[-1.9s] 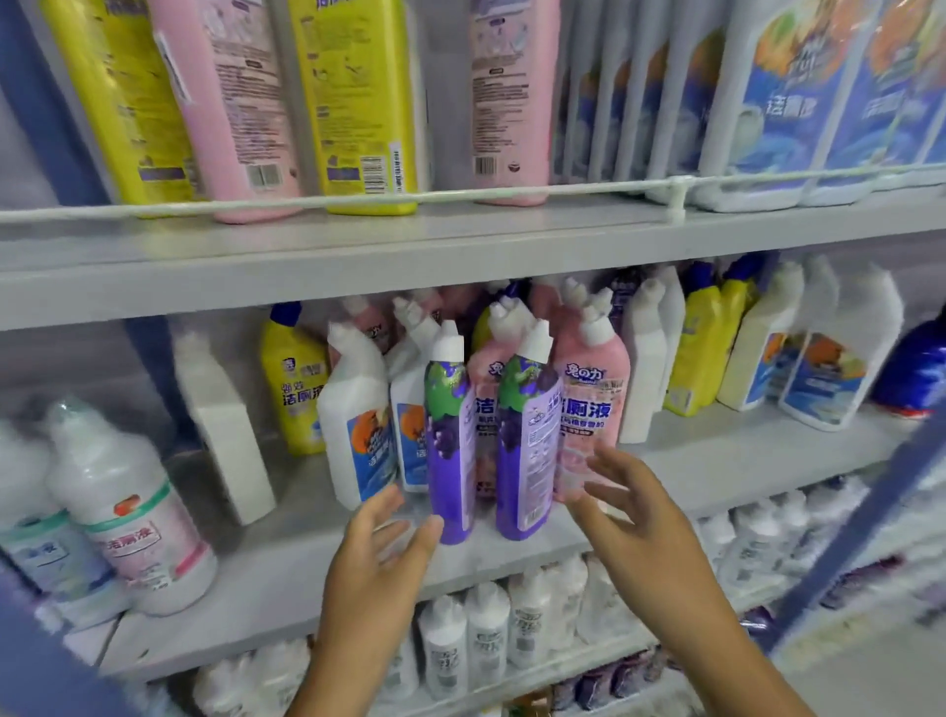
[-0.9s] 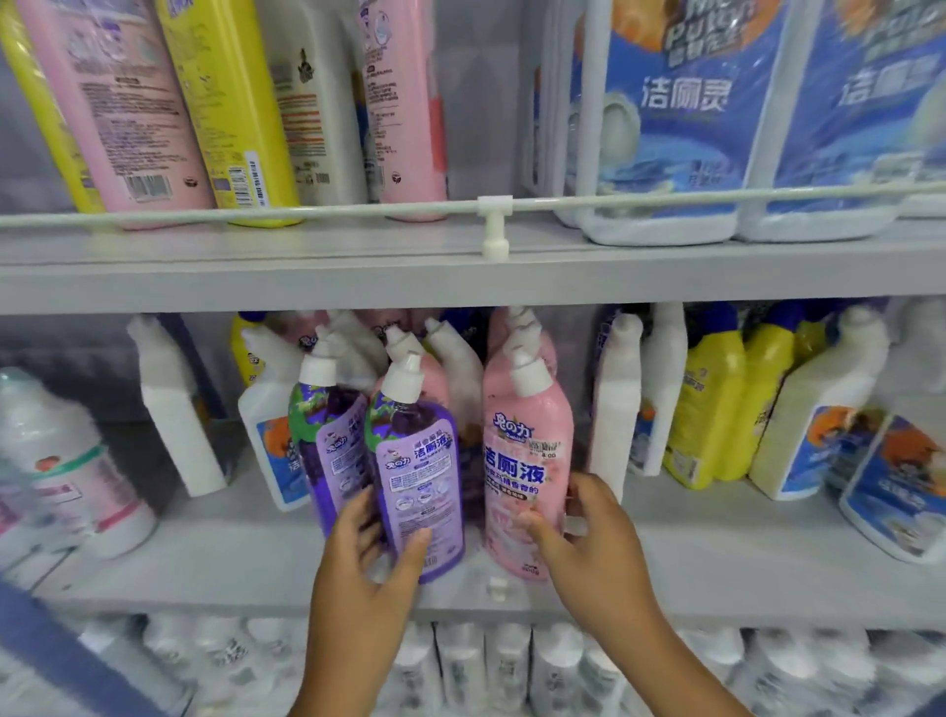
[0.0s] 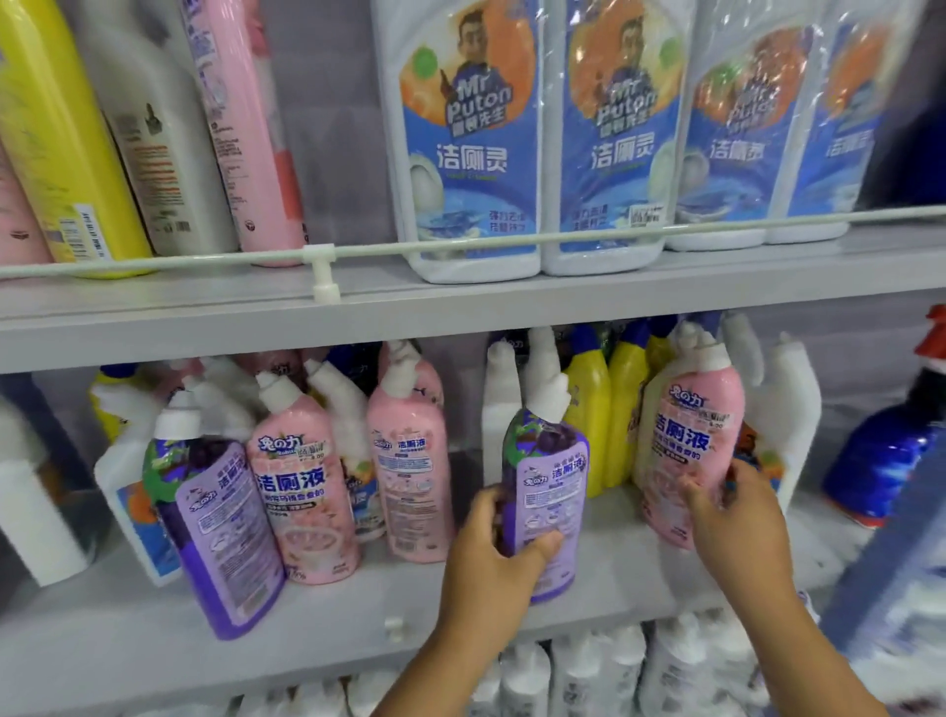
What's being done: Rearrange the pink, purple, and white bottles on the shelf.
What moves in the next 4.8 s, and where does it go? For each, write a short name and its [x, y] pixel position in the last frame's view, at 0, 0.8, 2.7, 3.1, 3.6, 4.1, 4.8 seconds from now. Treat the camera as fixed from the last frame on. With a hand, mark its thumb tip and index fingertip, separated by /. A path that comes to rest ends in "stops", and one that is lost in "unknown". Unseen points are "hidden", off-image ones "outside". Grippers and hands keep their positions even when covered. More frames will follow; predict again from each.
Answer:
purple cleaner bottle: [544, 495] [602, 464] stops
white Mr Puton bottle: [501, 414] [499, 427] hidden outside outside outside outside
white Mr Puton bottle: [780, 421] [780, 421] hidden [99, 62] [183, 123] [163, 111] [163, 111]
pink cleaner bottle: [15, 214] [15, 214] [15, 214] [15, 214] [15, 214] [15, 214] outside
pink cleaner bottle: [248, 126] [248, 126] [248, 126] [248, 126] [248, 126] [248, 126] [256, 94]
left hand: [552, 542]/[530, 497] [529, 483]/[481, 451] unknown
right hand: [682, 477]/[691, 467] [764, 466]/[806, 458] unknown

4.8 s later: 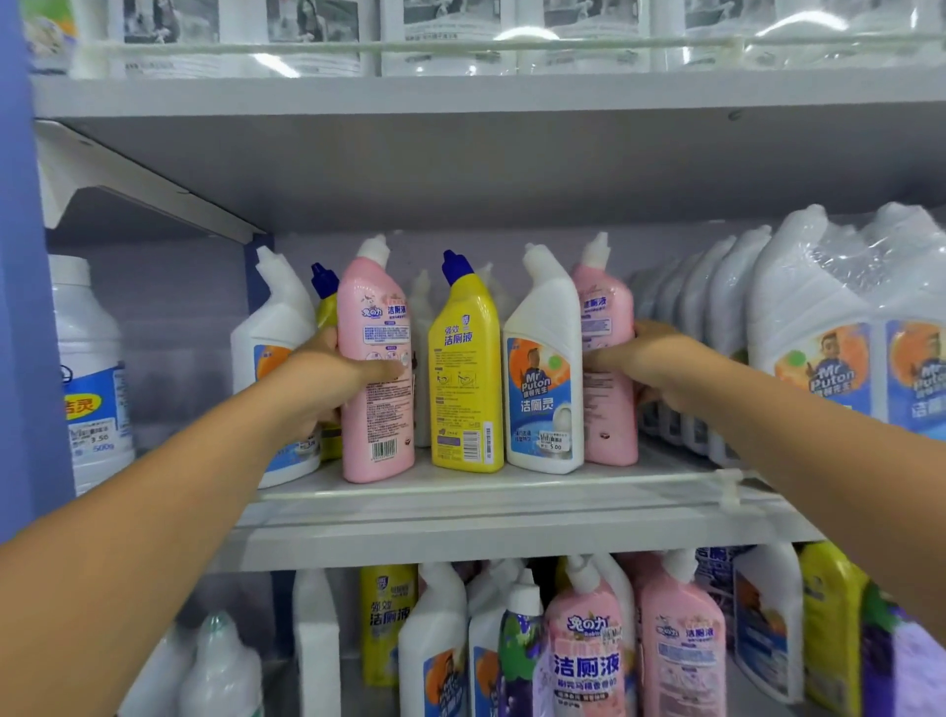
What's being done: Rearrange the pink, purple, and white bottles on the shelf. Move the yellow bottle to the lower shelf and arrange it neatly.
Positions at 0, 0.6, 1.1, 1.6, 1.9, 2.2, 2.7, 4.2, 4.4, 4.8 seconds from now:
pink cleaner bottle: [375, 365] [412, 536] outside outside [336, 708] [345, 687] [329, 662] stops
pink cleaner bottle: [605, 355] [763, 291] outside outside [430, 704] [432, 687] [423, 671] stops
yellow bottle with blue cap: [328, 347] [328, 347] [328, 347] [328, 347] [328, 347] [328, 347] [328, 347] [348, 369] [358, 369] [362, 370]
right hand: [576, 362]/[589, 352] [728, 341]/[725, 298] outside outside outside/[439, 685] outside/[441, 686] [413, 568]/[444, 495] [435, 309]/[465, 311] [432, 310]/[463, 308] [434, 356]/[460, 344]

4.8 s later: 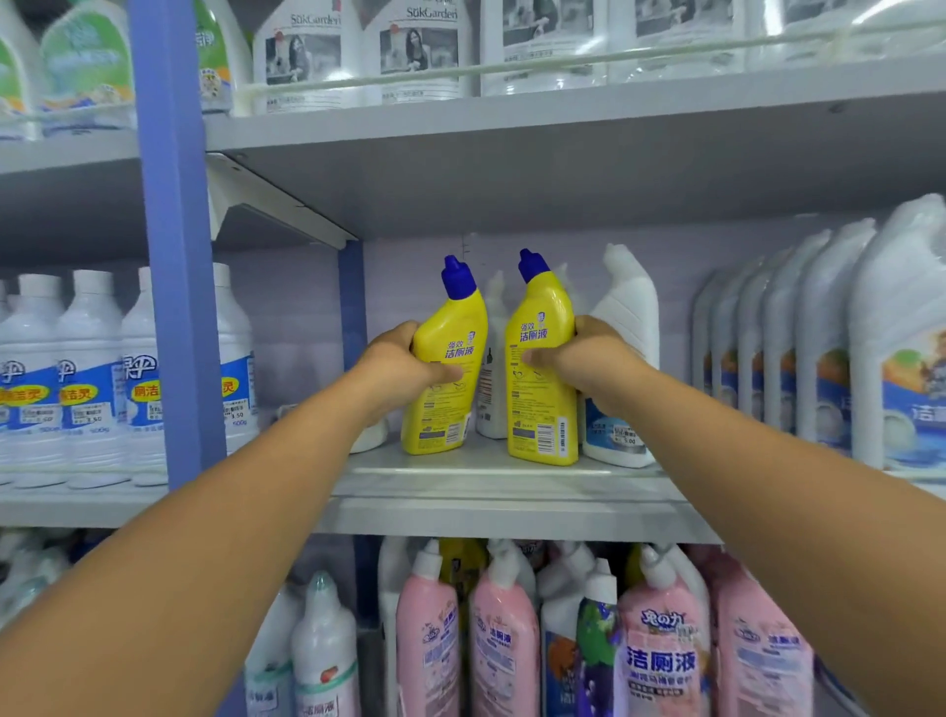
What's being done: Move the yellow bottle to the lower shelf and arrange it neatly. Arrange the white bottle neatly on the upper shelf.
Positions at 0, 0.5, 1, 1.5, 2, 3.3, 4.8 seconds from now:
white Mr Puton bottle: [367, 435] [367, 435] [367, 435] [367, 435] [367, 435] [354, 429] [410, 375]
white Mr Puton bottle: [621, 370] [621, 370] [621, 370] [621, 370] [621, 370] [624, 367] [683, 365]
yellow bottle with blue cap: [446, 362] [411, 325] outside [458, 699] [465, 691] [466, 626] [466, 626]
yellow bottle with blue cap: [541, 367] [652, 258] [701, 711] outside [666, 716] [663, 631] [663, 631]
left hand: [464, 373]/[442, 345] [436, 383]/[402, 318] outside/[459, 697] [481, 702]/[459, 674] [449, 703]/[437, 671] [393, 398]/[357, 391] [407, 373]/[397, 367]
right hand: [516, 349]/[539, 339] [620, 285]/[652, 231] outside/[693, 682] outside/[679, 686] outside/[672, 708] [602, 341]/[621, 330] [666, 342]/[683, 338]

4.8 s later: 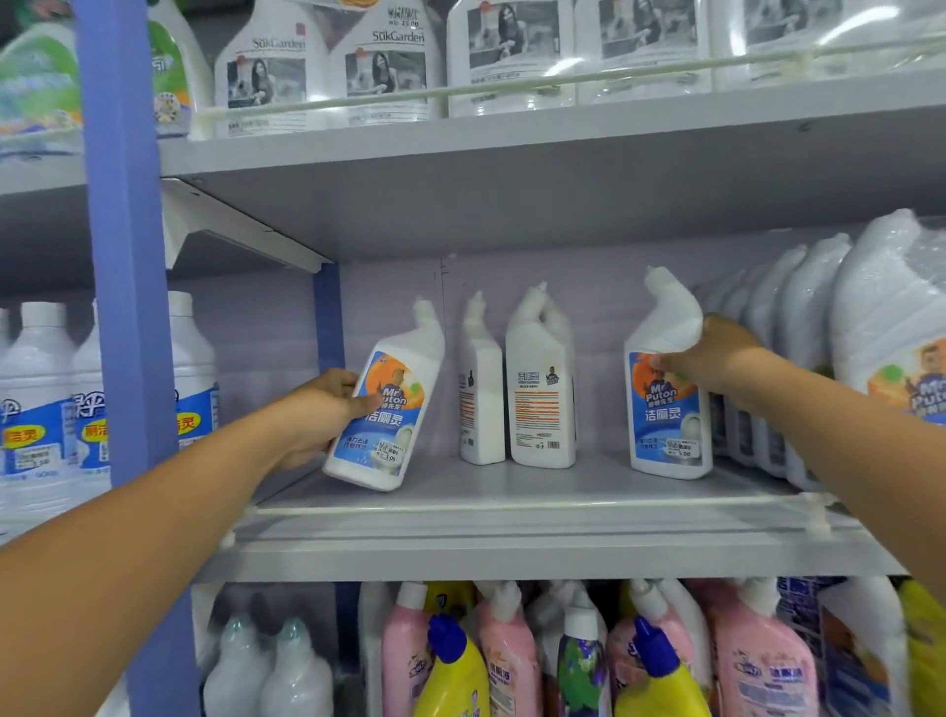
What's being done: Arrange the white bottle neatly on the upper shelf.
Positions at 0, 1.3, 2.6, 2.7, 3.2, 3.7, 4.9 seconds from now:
white Mr Puton bottle: [387, 402] [374, 392] [374, 392] [374, 392] [378, 395] [463, 390] [485, 386]
white Mr Puton bottle: [667, 384] [668, 382] [668, 382] [668, 382] [668, 382] [668, 382] [511, 390]
white Mr Puton bottle: [540, 384] [538, 381] [564, 384] stops
left hand: [384, 400]/[374, 393] [509, 342]/[473, 321] [488, 365]/[484, 323] [484, 331]/[483, 290] [399, 387]/[377, 349] [476, 378]/[466, 340] [516, 373]/[505, 343]
right hand: [649, 361]/[665, 357] [534, 347]/[552, 336] [538, 321]/[565, 330] [532, 320]/[567, 325] [532, 317]/[569, 313] [575, 292]/[605, 270] [523, 322]/[546, 315]

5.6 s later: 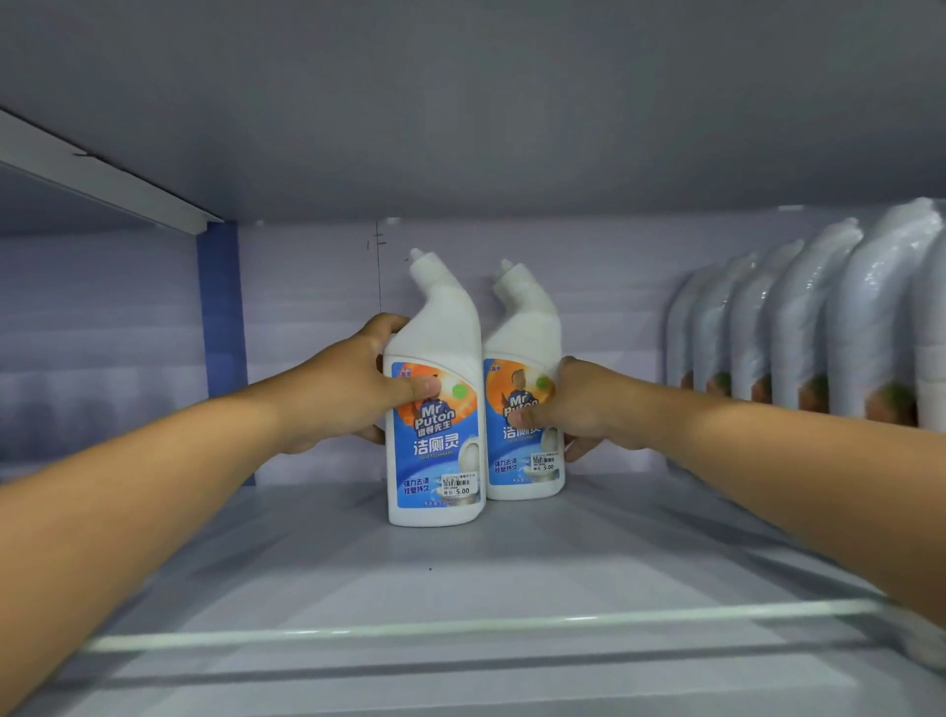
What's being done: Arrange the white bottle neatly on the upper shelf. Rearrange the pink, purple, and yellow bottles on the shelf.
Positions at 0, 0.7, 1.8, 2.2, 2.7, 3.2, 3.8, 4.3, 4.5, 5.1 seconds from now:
left hand: [439, 382]/[426, 337] [435, 384]/[419, 339] [568, 451]/[414, 367] outside outside outside outside outside outside [734, 675]/[652, 652]
right hand: [505, 420]/[532, 403] [516, 422]/[539, 409] [748, 426]/[721, 370] outside outside outside outside outside outside outside

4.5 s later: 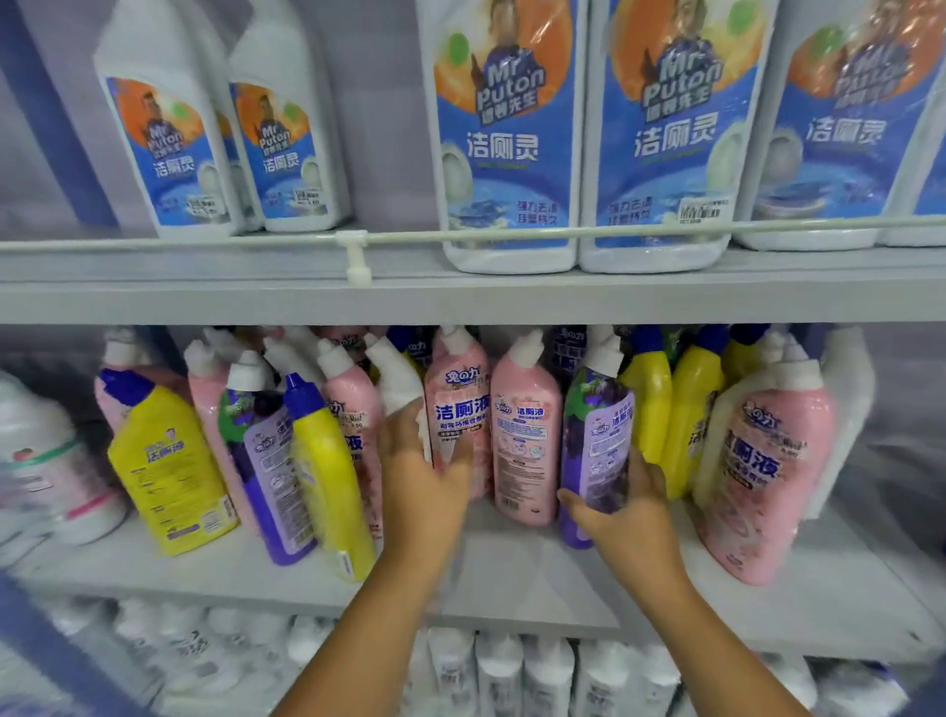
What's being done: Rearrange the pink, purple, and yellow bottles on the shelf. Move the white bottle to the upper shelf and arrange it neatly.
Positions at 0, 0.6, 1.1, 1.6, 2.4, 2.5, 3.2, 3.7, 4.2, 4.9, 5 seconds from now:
purple cleaner bottle: [596, 444] [587, 443] [585, 445] [558, 440] [512, 415] stops
white Mr Puton bottle: [401, 407] [409, 398] [463, 463] [471, 478] [481, 486] [480, 485] [488, 483] [467, 502] [81, 561] outside outside
white Mr Puton bottle: [586, 409] [586, 409] [586, 409] [586, 409] [581, 409] [580, 410] [626, 481] [626, 543] [411, 547] outside [137, 21]
left hand: [467, 434]/[431, 398] [429, 363]/[383, 350] [463, 379]/[448, 402] [484, 472]/[466, 424] [487, 478]/[468, 428] [487, 480]/[466, 428] [487, 517]/[473, 470] [441, 561]/[423, 486] outside outside outside
right hand: [558, 498]/[609, 444] [553, 493]/[603, 439] [551, 492]/[605, 437] [533, 495]/[565, 444] [555, 373]/[583, 363] [556, 375]/[580, 369] [587, 512]/[614, 486] [576, 589]/[599, 551] [242, 693]/[325, 555] outside outside

